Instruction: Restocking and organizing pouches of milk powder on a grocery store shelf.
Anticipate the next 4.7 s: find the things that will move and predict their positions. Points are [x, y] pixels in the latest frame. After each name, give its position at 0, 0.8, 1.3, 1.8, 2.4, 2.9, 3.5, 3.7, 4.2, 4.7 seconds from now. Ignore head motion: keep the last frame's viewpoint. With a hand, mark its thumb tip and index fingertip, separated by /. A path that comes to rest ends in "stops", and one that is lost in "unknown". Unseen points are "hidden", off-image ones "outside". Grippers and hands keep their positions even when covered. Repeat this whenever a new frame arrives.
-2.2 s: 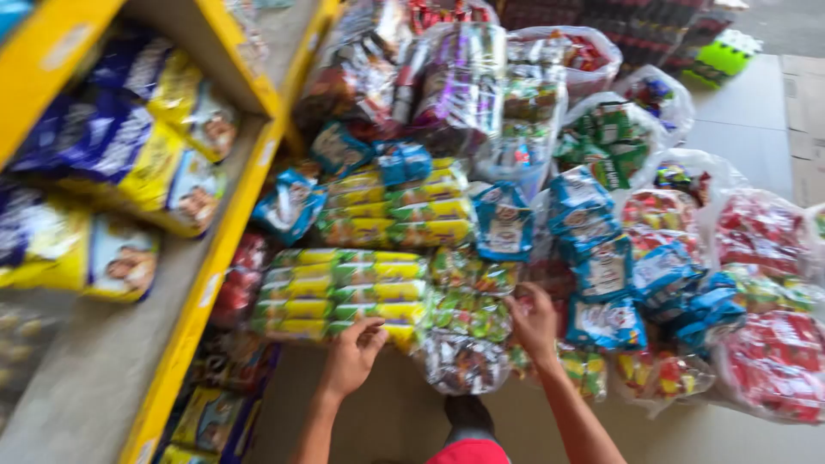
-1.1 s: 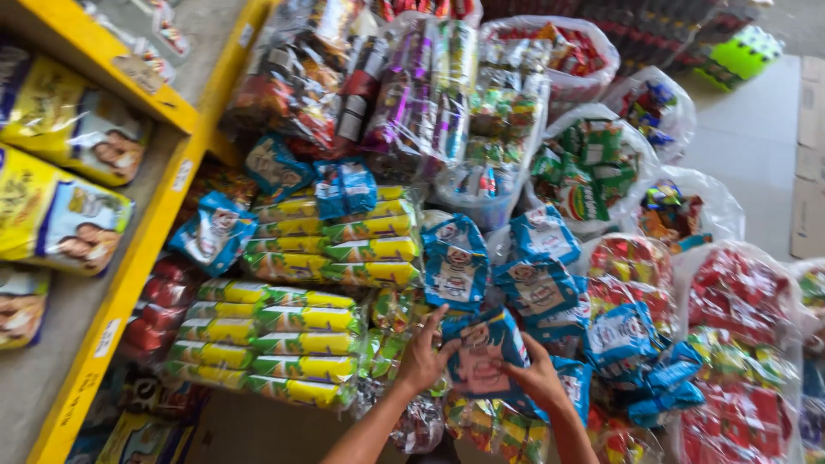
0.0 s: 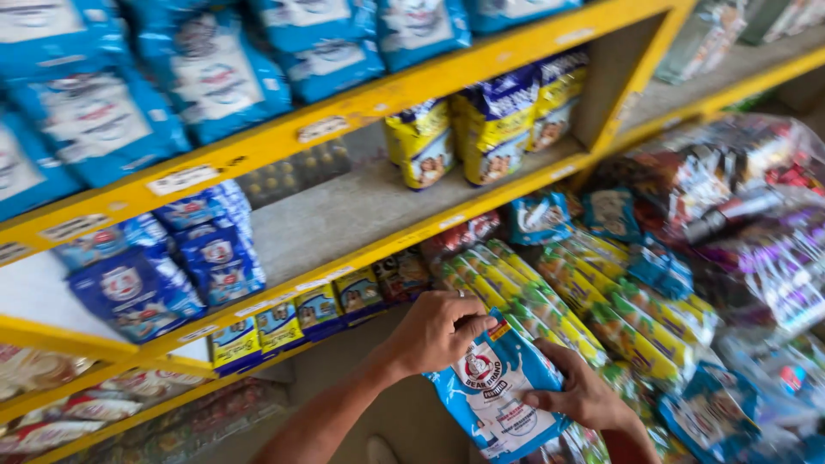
blue Bear Brand milk powder pouch: [500, 391] [327, 299] [243, 328] [96, 345] outside outside outside outside outside outside
left hand: [493, 326]/[480, 325] [332, 358]/[332, 351] unknown
right hand: [524, 401]/[519, 357] [384, 315]/[374, 294] [297, 333]/[313, 290] [187, 341]/[211, 287] [15, 104]/[49, 37] outside outside outside outside outside

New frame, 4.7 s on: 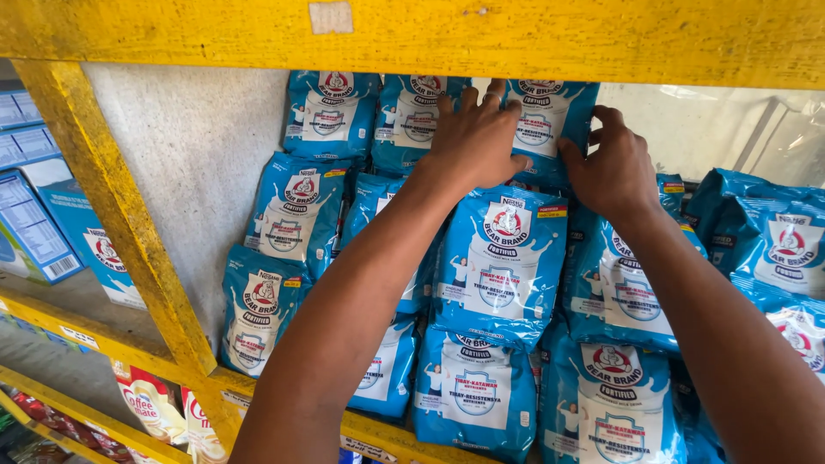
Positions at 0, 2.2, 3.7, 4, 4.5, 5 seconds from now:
blue Bear Brand milk powder pouch: [544, 126] hidden hidden hidden hidden [530, 139]
left hand: [523, 165]/[515, 103] outside unknown
right hand: [565, 148]/[599, 113] outside unknown

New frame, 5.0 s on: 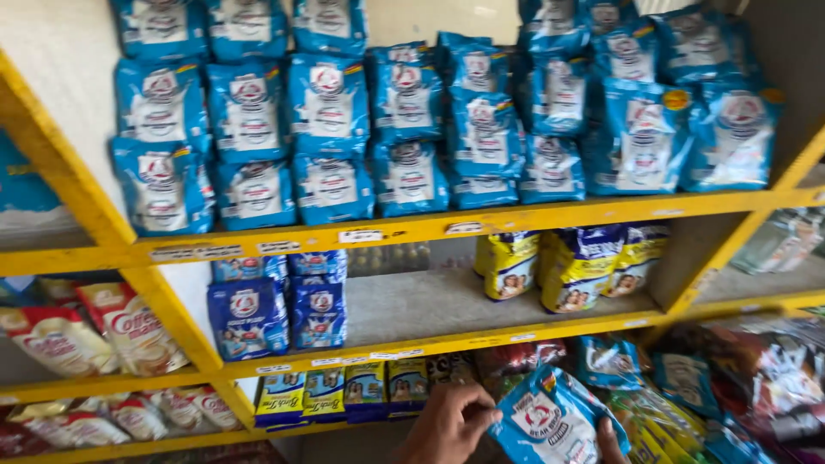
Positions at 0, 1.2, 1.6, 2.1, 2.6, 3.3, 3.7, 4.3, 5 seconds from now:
blue Bear Brand milk powder pouch: [554, 423] [417, 109] [431, 24] [413, 2] [412, 2] outside hidden hidden hidden
left hand: [499, 412]/[490, 412] [401, 142]/[376, 99] [420, 82]/[388, 20] [394, 47]/outside [381, 45]/outside [440, 119]/[431, 90] [501, 333]/[503, 321] outside outside

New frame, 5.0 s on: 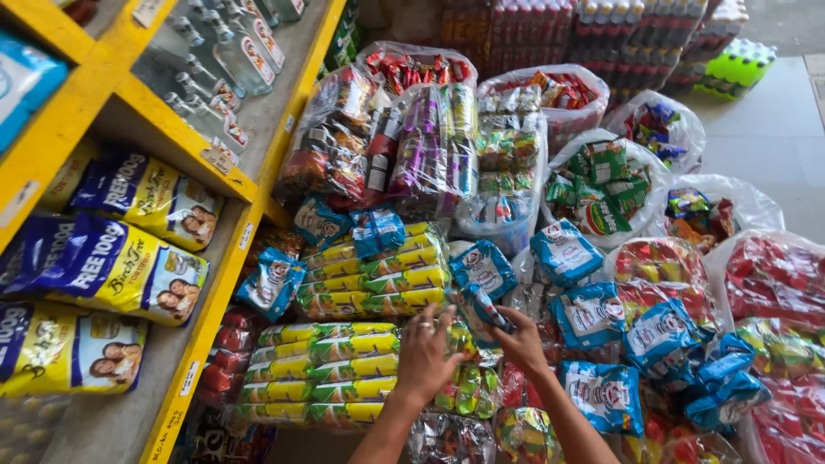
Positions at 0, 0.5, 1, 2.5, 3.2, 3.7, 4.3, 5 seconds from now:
blue Bear Brand milk powder pouch: [483, 311] [456, 378] [418, 399] [329, 451] outside outside outside outside
left hand: [459, 355]/[445, 314] [431, 359]/[421, 344] [355, 392]/[362, 381] outside outside outside unknown
right hand: [488, 329]/[490, 310] [490, 352]/[492, 332] [470, 361]/[453, 356] [397, 379]/[383, 376] [314, 430]/[312, 405] outside outside outside

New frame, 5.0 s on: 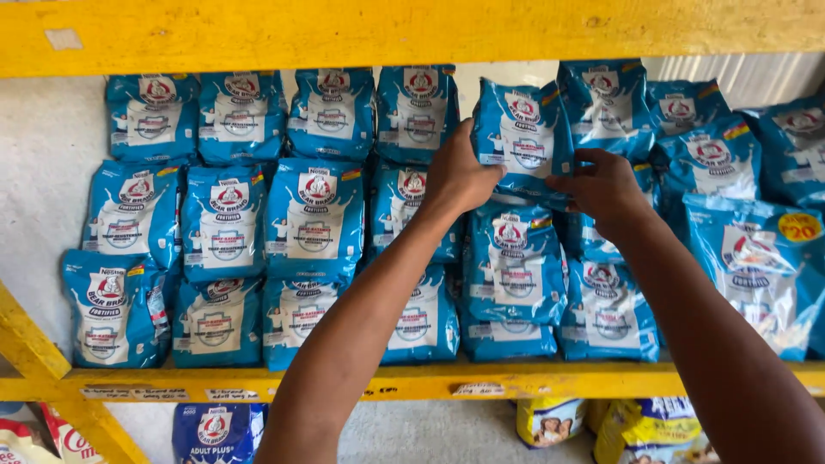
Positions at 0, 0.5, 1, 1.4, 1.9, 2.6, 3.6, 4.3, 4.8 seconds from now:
blue Bear Brand milk powder pouch: [522, 139] [515, 112] [506, 102] [509, 101] [506, 107] hidden hidden hidden hidden
left hand: [503, 170]/[467, 118] [495, 140]/[471, 79] [483, 124]/[495, 96] [492, 131]/[510, 79] [490, 141]/[508, 91] outside outside outside outside
right hand: [551, 180]/[564, 157] [540, 147]/[565, 116] [532, 145]/[546, 104] [511, 155]/[519, 98] [512, 153]/[519, 104] outside unknown

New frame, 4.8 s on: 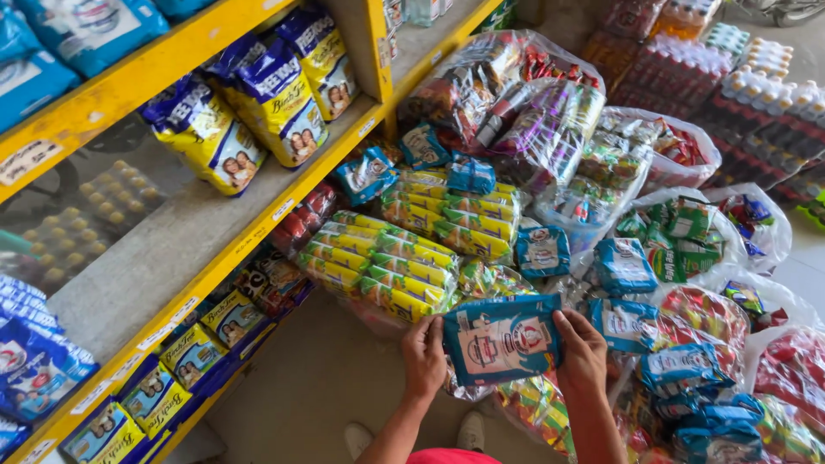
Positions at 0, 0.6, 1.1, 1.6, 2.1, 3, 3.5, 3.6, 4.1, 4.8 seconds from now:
blue Bear Brand milk powder pouch: [503, 339] [394, 296] [329, 349] [53, 350] outside outside outside outside outside outside
left hand: [436, 321]/[445, 324] [413, 400]/[408, 381] [233, 323]/[242, 319] [135, 380]/[125, 315] outside/[31, 220] outside outside outside outside outside
right hand: [560, 319]/[556, 313] [445, 325]/[435, 325] [396, 355]/[385, 329] [231, 392]/[237, 360] [150, 247]/[156, 175] outside outside outside outside outside

